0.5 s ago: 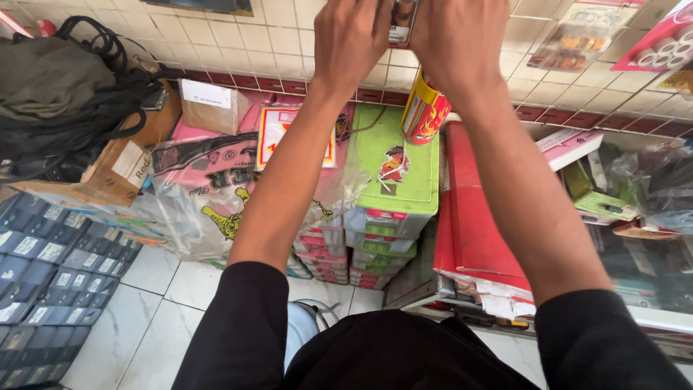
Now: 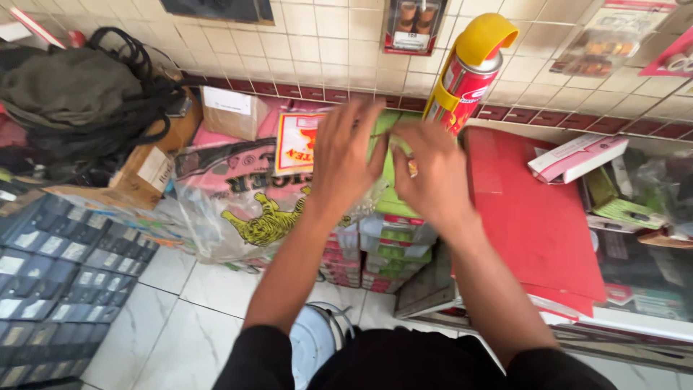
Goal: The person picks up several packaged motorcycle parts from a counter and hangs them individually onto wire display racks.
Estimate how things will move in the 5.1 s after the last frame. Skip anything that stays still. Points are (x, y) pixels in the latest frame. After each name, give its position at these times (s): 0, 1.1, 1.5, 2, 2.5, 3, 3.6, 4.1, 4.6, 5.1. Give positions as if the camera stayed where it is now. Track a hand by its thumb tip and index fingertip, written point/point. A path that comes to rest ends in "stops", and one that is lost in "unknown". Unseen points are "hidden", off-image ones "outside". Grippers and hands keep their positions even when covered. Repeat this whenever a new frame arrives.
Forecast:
left hand: (383, 133)/(381, 100) (470, 371)/(459, 350) outside outside outside outside unknown
right hand: (398, 147)/(394, 132) (483, 371)/(466, 354) outside outside outside outside outside outside unknown

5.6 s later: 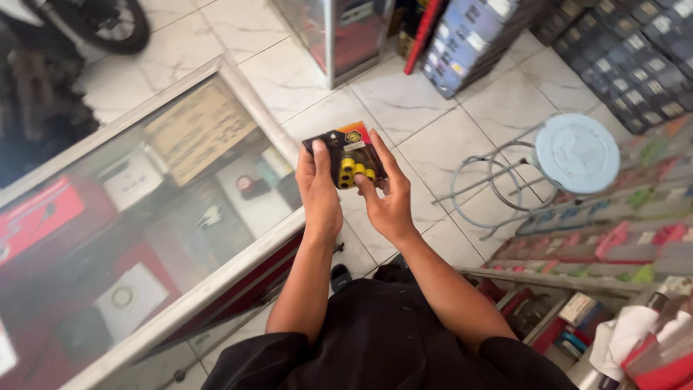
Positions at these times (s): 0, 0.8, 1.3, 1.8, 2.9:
blister pack of yellow rollers: (346, 157) (472, 114) (534, 79) (566, 73) outside
left hand: (316, 143)/(331, 139) (504, 74)/(500, 75) (586, 23)/(579, 30) (616, 21)/(608, 24) outside
right hand: (358, 179)/(375, 133) (502, 116)/(521, 92) (559, 67)/(575, 56) (603, 37)/(608, 34) outside

